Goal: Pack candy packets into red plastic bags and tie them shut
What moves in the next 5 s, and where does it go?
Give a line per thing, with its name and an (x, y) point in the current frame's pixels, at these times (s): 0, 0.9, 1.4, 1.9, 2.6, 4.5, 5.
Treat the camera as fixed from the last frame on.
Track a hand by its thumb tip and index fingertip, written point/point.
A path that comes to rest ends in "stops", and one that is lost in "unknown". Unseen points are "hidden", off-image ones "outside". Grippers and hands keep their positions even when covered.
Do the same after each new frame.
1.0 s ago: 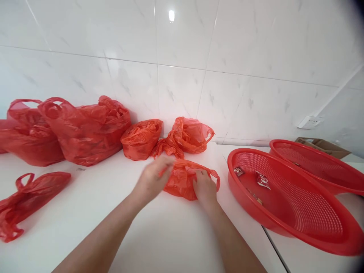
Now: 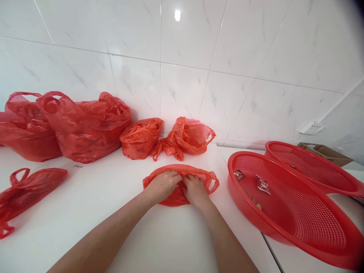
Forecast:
bunch of red and white candy packets: (262, 186) (262, 186) (262, 186) (262, 186) (257, 186) (175, 175) (175, 175)
left hand: (176, 184)/(179, 181) (169, 176)/(172, 168) (165, 172)/(164, 165) (162, 171)/(162, 164) (166, 174)/(163, 164) stops
right hand: (185, 186)/(181, 179) (184, 189)/(189, 173) (211, 171)/(206, 164) unknown

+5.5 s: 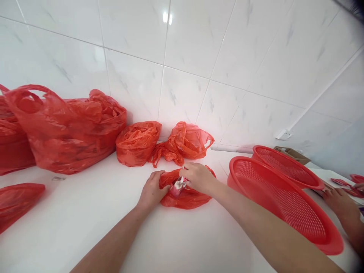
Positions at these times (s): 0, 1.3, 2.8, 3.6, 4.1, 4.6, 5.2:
red plastic bag: (187, 193) (184, 189) (197, 182) (197, 183) (188, 177) (184, 185) (190, 187)
left hand: (168, 184)/(165, 172) (152, 192)/(159, 186) (168, 199)/(165, 171) (187, 175)/(183, 168) (170, 168)/(172, 164) (177, 172)/(177, 171) (188, 173)/(184, 162)
right hand: (188, 179)/(184, 178) (214, 179)/(217, 187) (209, 203)/(219, 179) (210, 176)/(201, 167) (205, 161)/(202, 172) (186, 174)/(179, 169) (186, 167)/(185, 169)

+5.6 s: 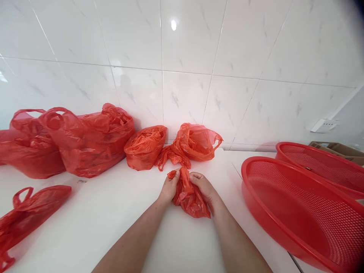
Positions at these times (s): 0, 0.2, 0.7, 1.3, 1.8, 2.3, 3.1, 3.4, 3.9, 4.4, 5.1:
red plastic bag: (190, 196) (190, 195) (192, 196) (193, 193) (194, 189) (201, 195) (188, 186) (188, 187) (191, 185) (189, 185) (157, 195)
left hand: (180, 171)/(184, 170) (180, 171)/(184, 168) (191, 180)/(194, 186) (182, 180)/(187, 174) (178, 177)/(177, 186) (199, 203)/(196, 177) (184, 183)/(182, 182) (188, 185)/(185, 180) (188, 183)/(186, 172) (180, 180)/(184, 175) (141, 195)/(146, 191)
right hand: (190, 176)/(187, 178) (186, 182)/(187, 172) (189, 178)/(189, 176) (200, 174)/(199, 170) (212, 178)/(207, 173) (204, 176)/(203, 174) (199, 171)/(195, 172) (192, 181)/(190, 178) (199, 175)/(196, 174) (197, 180)/(193, 178) (195, 175)/(193, 177)

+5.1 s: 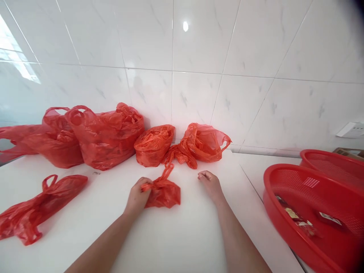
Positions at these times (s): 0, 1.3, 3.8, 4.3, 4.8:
red plastic bag: (163, 191) (103, 186) stops
red plastic bag: (181, 152) (202, 172) (196, 185) (205, 201) (210, 200)
left hand: (148, 189)/(152, 186) (183, 168)/(178, 159) (192, 178)/(193, 172) (198, 197)/(204, 189) unknown
right hand: (201, 175)/(199, 176) (217, 193)/(220, 202) (212, 211)/(206, 209) (205, 198)/(199, 189) (217, 187)/(216, 190)

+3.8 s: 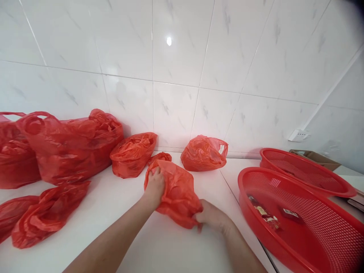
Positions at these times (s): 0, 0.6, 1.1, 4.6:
red plastic bag: (175, 193) (184, 209) (189, 208) (187, 205)
bunch of assorted candy packets: (270, 218) (270, 218) (270, 218) (271, 193)
left hand: (172, 186)/(174, 180) (178, 205)/(184, 197) unknown
right hand: (190, 219)/(185, 218) (184, 206)/(178, 197) (197, 193)/(196, 197) (261, 188)/(262, 190)

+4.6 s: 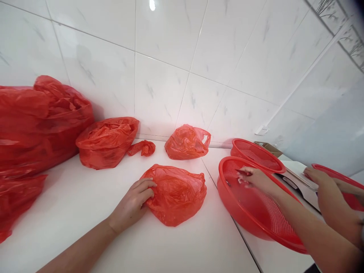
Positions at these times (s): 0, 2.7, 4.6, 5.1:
red plastic bag: (175, 194) (173, 195) (179, 159) (178, 159)
bunch of assorted candy packets: (243, 177) (162, 184) hidden hidden
small dark candy packet: (228, 183) (227, 174) hidden hidden
left hand: (146, 197)/(152, 201) (145, 199)/(151, 201) (144, 130)/(139, 135) (143, 113)/(135, 108)
right hand: (237, 174)/(238, 175) (229, 168)/(232, 171) (205, 144)/(201, 144) (215, 130)/(209, 131)

